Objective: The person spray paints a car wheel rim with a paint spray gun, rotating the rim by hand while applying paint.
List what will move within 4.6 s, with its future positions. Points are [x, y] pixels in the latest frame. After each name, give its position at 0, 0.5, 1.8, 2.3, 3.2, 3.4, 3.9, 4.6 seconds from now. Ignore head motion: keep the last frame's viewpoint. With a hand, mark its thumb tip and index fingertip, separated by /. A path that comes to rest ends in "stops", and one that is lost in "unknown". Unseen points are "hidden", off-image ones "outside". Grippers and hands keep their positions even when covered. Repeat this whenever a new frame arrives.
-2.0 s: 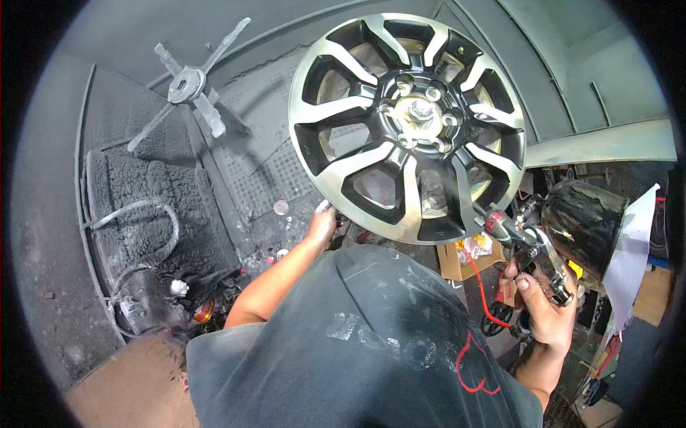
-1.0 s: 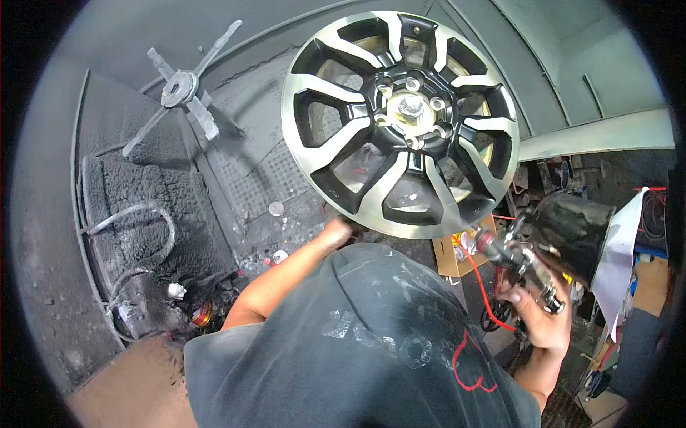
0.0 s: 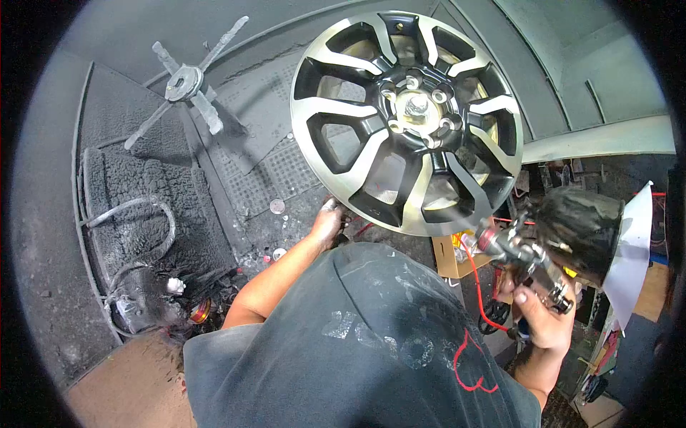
paint spray gun with black cup: [533, 260] [546, 244] [531, 265] [544, 251] [530, 274] [520, 287] [550, 243] [533, 261]
left hand: [346, 208]/[350, 200] [352, 217]/[359, 208] [337, 199]/[344, 197] [347, 209]/[354, 207] [334, 205]/[341, 198] [339, 206]/[345, 199] [354, 214]/[360, 213] [338, 204]/[343, 197]
right hand: [516, 297]/[520, 251] [526, 276]/[528, 242] [510, 300]/[517, 254] [526, 277]/[526, 255] [510, 311]/[515, 265] [501, 326]/[503, 274] [531, 275]/[530, 253] [513, 304]/[517, 253]

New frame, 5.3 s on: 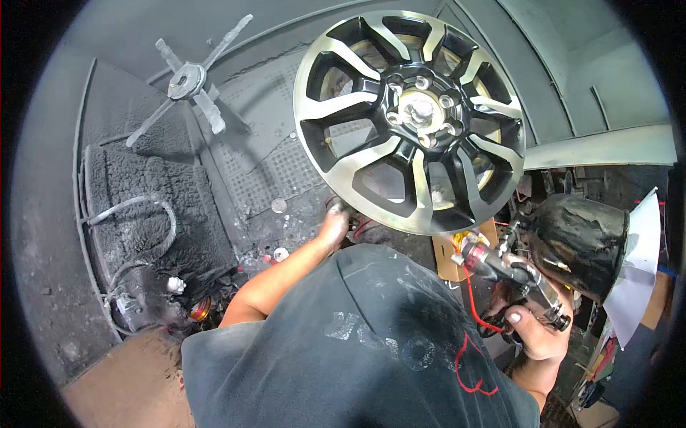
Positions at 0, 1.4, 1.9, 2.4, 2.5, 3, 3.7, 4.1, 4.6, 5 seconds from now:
paint spray gun with black cup: [528, 276] [528, 277] [554, 234] [544, 246] [537, 258] [545, 242] [553, 226] [526, 267] [534, 252] [549, 214]
left hand: [352, 211]/[357, 204] [340, 203]/[346, 197] [356, 213]/[362, 210] [340, 205]/[345, 199] [331, 200]/[338, 193] [336, 199]/[343, 193] [360, 212]/[366, 210] [342, 205]/[348, 198] [333, 195]/[340, 189] [336, 196]/[344, 189]
right hand: [508, 322]/[511, 262] [511, 322]/[513, 262] [530, 271]/[531, 246] [521, 283]/[527, 248] [514, 298]/[520, 253] [520, 282]/[529, 240] [527, 264]/[529, 241] [510, 309]/[508, 254] [519, 297]/[517, 238] [531, 252]/[531, 220]

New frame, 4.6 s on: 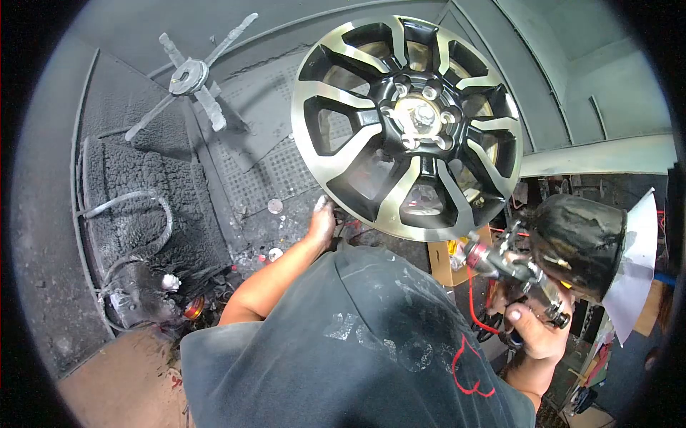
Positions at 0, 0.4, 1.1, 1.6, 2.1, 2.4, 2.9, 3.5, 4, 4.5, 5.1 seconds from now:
paint spray gun with black cup: [527, 274] [544, 236] [478, 294] [470, 320] [453, 330] [450, 330] [484, 346] [586, 291] [584, 265] [608, 261] [603, 247]
left hand: [331, 201]/[338, 196] [335, 203]/[342, 196] [379, 263]/[387, 264] [393, 281]/[395, 286] [418, 370]/[429, 347] [423, 368]/[425, 354] [431, 294]/[432, 282] unknown
right hand: [511, 316]/[512, 259] [525, 272]/[527, 240] [459, 293]/[455, 288] [455, 317]/[452, 312] [439, 339]/[444, 325] [433, 340]/[437, 324] [466, 358]/[468, 339] [569, 312]/[572, 283] [570, 285]/[570, 272] [592, 267]/[587, 264] [584, 260]/[578, 260]

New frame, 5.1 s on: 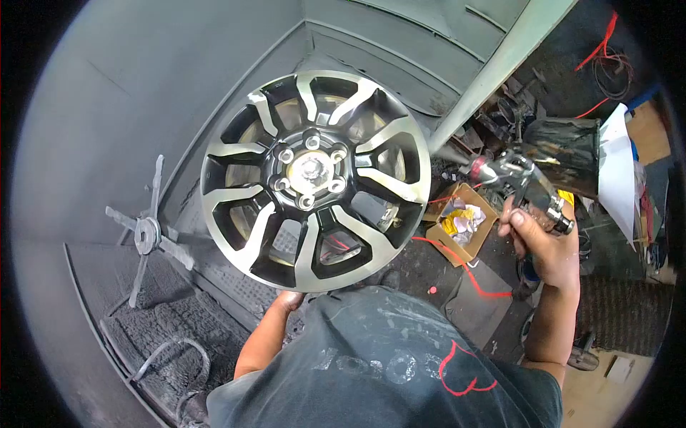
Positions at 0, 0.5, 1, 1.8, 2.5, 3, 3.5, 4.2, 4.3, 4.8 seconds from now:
paint spray gun with black cup: [533, 180] [522, 199] [549, 171] [535, 194] [527, 216] [544, 203] [539, 211] [554, 195] [565, 201] [574, 250]
left hand: [309, 277]/[314, 272] [280, 267]/[283, 259] [277, 263]/[285, 257] [264, 234]/[275, 230] [295, 267]/[306, 262] [269, 221]/[280, 216] [274, 231]/[285, 227] [251, 216]/[262, 211] [251, 223]/[262, 218] [342, 275]/[347, 269]
right hand: [514, 214]/[512, 214] [509, 239]/[509, 214] [526, 199]/[524, 194] [523, 227]/[522, 216] [516, 256]/[520, 216] [522, 243]/[529, 220] [521, 246]/[520, 227] [533, 225]/[531, 218] [549, 225]/[546, 229] [562, 280]/[563, 269]

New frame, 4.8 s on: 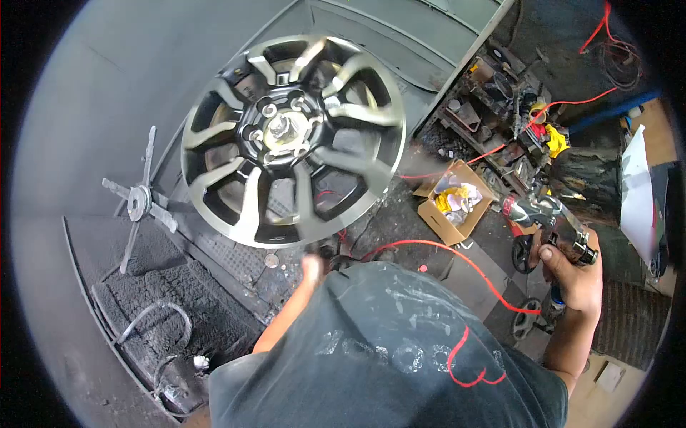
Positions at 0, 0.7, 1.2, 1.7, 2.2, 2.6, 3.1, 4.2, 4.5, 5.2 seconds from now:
paint spray gun with black cup: [557, 216] [536, 250] [550, 219] [550, 214] [521, 280] [550, 213] [551, 213] [521, 280] [550, 209] [554, 207]
left hand: [314, 239]/[320, 235] [327, 231]/[328, 227] [329, 231]/[331, 225] [278, 233]/[282, 231] [312, 234]/[319, 232] [276, 236]/[281, 230] [297, 239]/[300, 231] [304, 235]/[314, 228] [326, 240]/[333, 236] [266, 227]/[276, 221]
right hand: [540, 253]/[543, 241] [523, 289]/[522, 253] [536, 264]/[538, 245] [535, 255]/[534, 224] [515, 328]/[506, 270] [535, 254]/[538, 230] [532, 253]/[535, 221] [511, 329]/[504, 271] [535, 251]/[534, 220] [536, 245]/[537, 223]

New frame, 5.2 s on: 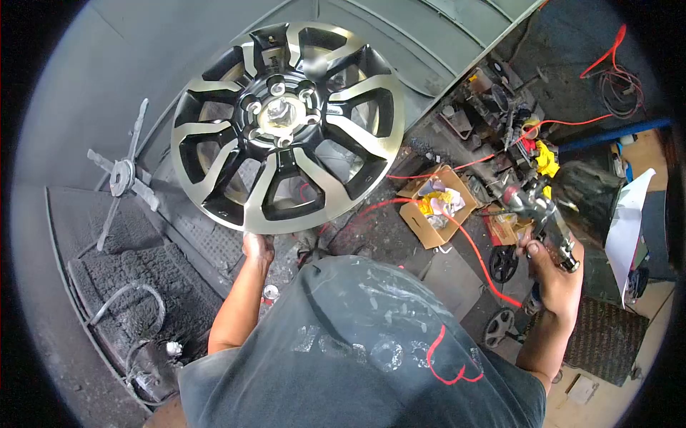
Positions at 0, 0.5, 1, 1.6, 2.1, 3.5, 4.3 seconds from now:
paint spray gun with black cup: [548, 213] [528, 245] [509, 280] [515, 264] [542, 222] [524, 243] [510, 276]
left hand: [251, 212]/[261, 207] [284, 224]/[294, 218] [252, 223]/[256, 216] [291, 224]/[293, 219] [254, 214]/[261, 210] [281, 224]/[289, 215] [276, 222]/[282, 215]
right hand: [529, 248]/[531, 227] [513, 285]/[519, 243] [496, 324]/[494, 276] [501, 301]/[501, 265] [522, 256]/[526, 218] [506, 280]/[511, 246] [499, 317]/[492, 269]

